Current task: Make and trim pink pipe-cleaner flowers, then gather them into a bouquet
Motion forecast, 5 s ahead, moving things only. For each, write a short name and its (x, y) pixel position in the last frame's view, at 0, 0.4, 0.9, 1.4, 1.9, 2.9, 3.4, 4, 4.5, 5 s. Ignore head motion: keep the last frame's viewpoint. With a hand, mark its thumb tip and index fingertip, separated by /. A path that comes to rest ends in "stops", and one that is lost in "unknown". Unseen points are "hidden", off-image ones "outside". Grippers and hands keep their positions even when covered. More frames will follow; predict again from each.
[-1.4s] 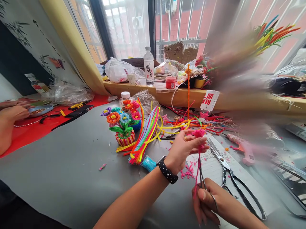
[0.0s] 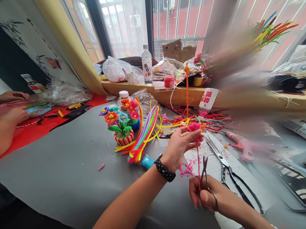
pink pipe-cleaner flower: (196, 135) (192, 130) (199, 134) (207, 139) (205, 138) (203, 136) (203, 137) (202, 134) (198, 133) (200, 136)
small metal scissors: (204, 175) (209, 169) (202, 178) (198, 182) (197, 179) (197, 178) (198, 180) (198, 177) (199, 177) (202, 176)
left hand: (201, 130)/(196, 128) (196, 128)/(194, 124) (201, 132)/(205, 129) (210, 139)/(213, 136) (207, 135)/(210, 133) (205, 135)/(206, 133) (205, 134)/(206, 134) (204, 135)/(200, 131) (202, 133)/(197, 131) (208, 138)/(195, 130)
right hand: (201, 191)/(196, 205) (197, 184)/(196, 190) (202, 198)/(200, 212) (199, 204)/(200, 215) (192, 194)/(199, 213) (195, 191)/(200, 210) (193, 192)/(201, 210) (194, 187)/(205, 210) (198, 189)/(203, 212) (208, 198)/(204, 207)

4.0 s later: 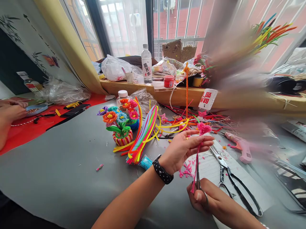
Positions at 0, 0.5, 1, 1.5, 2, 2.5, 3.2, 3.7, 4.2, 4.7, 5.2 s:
pink pipe-cleaner flower: (202, 135) (198, 134) (200, 138) (199, 138) (195, 132) (198, 133) (206, 138) (206, 136) (200, 134) (211, 149) (220, 148)
small metal scissors: (198, 179) (199, 180) (202, 179) (201, 179) (200, 176) (203, 176) (201, 176) (202, 176) (212, 169) (238, 161) (243, 161)
left hand: (204, 137)/(200, 133) (202, 135)/(197, 132) (208, 140)/(195, 131) (208, 140)/(195, 130) (204, 135)/(192, 128) (202, 133)/(192, 127) (211, 140)/(201, 133) (209, 138)/(200, 132) (204, 134)/(195, 129) (220, 154)/(203, 137) (221, 159)/(204, 141)
right hand: (194, 190)/(205, 213) (198, 192)/(203, 215) (209, 202)/(204, 210) (201, 196)/(203, 215) (195, 193)/(207, 217) (209, 196)/(204, 214) (204, 196)/(202, 209) (197, 189)/(209, 216) (209, 176)/(202, 201) (216, 151)/(211, 152) (221, 149)/(220, 147)

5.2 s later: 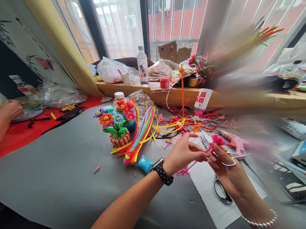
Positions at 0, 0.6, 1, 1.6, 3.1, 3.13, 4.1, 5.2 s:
pink pipe-cleaner flower: (214, 145) (233, 140) (213, 147) (207, 151) (195, 145) (195, 145) (194, 144) (196, 148)
small metal scissors: (234, 157) (246, 157) (235, 158) (232, 159) (199, 177) stops
left hand: (214, 156)/(199, 139) (186, 154)/(188, 142) (195, 143)/(191, 134) (207, 143)/(203, 134) (203, 138)/(200, 141) (203, 138)/(200, 141) (202, 137)/(199, 138) (203, 139)/(202, 143)
right hand: (214, 146)/(214, 144) (234, 139)/(234, 146) (213, 147)/(217, 154) (206, 151)/(207, 154) (201, 193)/(189, 212) (201, 193)/(189, 212) (193, 184)/(200, 223) (199, 189)/(191, 214)

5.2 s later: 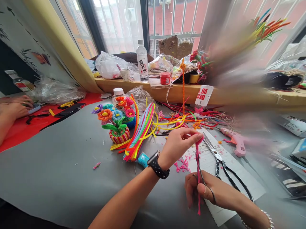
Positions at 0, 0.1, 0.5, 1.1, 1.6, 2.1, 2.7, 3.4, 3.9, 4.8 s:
pink pipe-cleaner flower: (197, 145) (197, 145) (197, 144) (199, 145) (200, 143) (199, 142) (199, 142) (201, 145) (201, 146) (203, 147)
right hand: (200, 186)/(190, 209) (200, 185)/(191, 210) (196, 181)/(198, 211) (203, 185)/(195, 210) (209, 181)/(196, 211) (198, 179)/(198, 216) (198, 179)/(197, 212) (202, 182)/(195, 203) (195, 177)/(198, 209) (201, 180)/(192, 203)

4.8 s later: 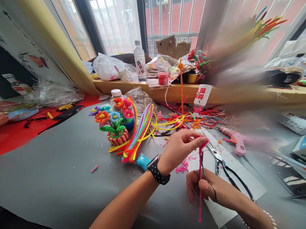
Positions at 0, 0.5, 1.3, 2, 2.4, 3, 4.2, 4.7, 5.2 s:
pink pipe-cleaner flower: (201, 148) (201, 146) (200, 144) (201, 146) (195, 139) (194, 138) (195, 127) (212, 137) (212, 137)
small metal scissors: (203, 169) (201, 168) (203, 172) (202, 169) (204, 170) (216, 163) (216, 158) (209, 167) (206, 169)
left hand: (208, 139)/(206, 142) (206, 139)/(205, 141) (205, 135)/(206, 139) (207, 137)/(209, 141) (198, 129)/(200, 132) (196, 128)/(199, 131) (201, 136)/(202, 146) (217, 151)/(218, 163) (217, 151)/(216, 164)
right hand: (199, 181)/(192, 205) (194, 178)/(195, 209) (202, 187)/(199, 212) (195, 178)/(201, 215) (193, 175)/(199, 213) (200, 174)/(198, 188) (198, 158)/(195, 173) (190, 173)/(189, 192) (198, 184)/(190, 187)

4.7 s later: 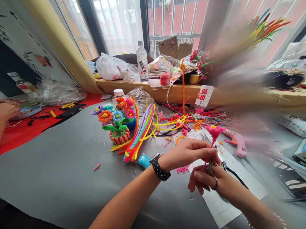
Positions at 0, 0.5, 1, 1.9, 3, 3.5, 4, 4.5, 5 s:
pink pipe-cleaner flower: (214, 138) (214, 138) (192, 123) (189, 118) (188, 118) (186, 117) (181, 114) (179, 114) (184, 116)
small metal scissors: (210, 167) (207, 169) (212, 153) (201, 160) (195, 173) (196, 170) (198, 165) stops
left hand: (219, 151)/(220, 164) (219, 151)/(218, 165) (199, 130)/(204, 140) (195, 128)/(200, 126) (194, 128)/(199, 126) (193, 127)/(199, 124) (188, 124)/(192, 121) (186, 122)/(190, 120) (189, 124)/(195, 123)
right hand: (191, 173)/(190, 191) (199, 184)/(191, 187) (198, 159)/(192, 166) (209, 177)/(188, 186) (209, 193)/(197, 209) (209, 190)/(202, 210) (205, 182)/(206, 204) (198, 181)/(210, 204) (209, 182)/(197, 198)

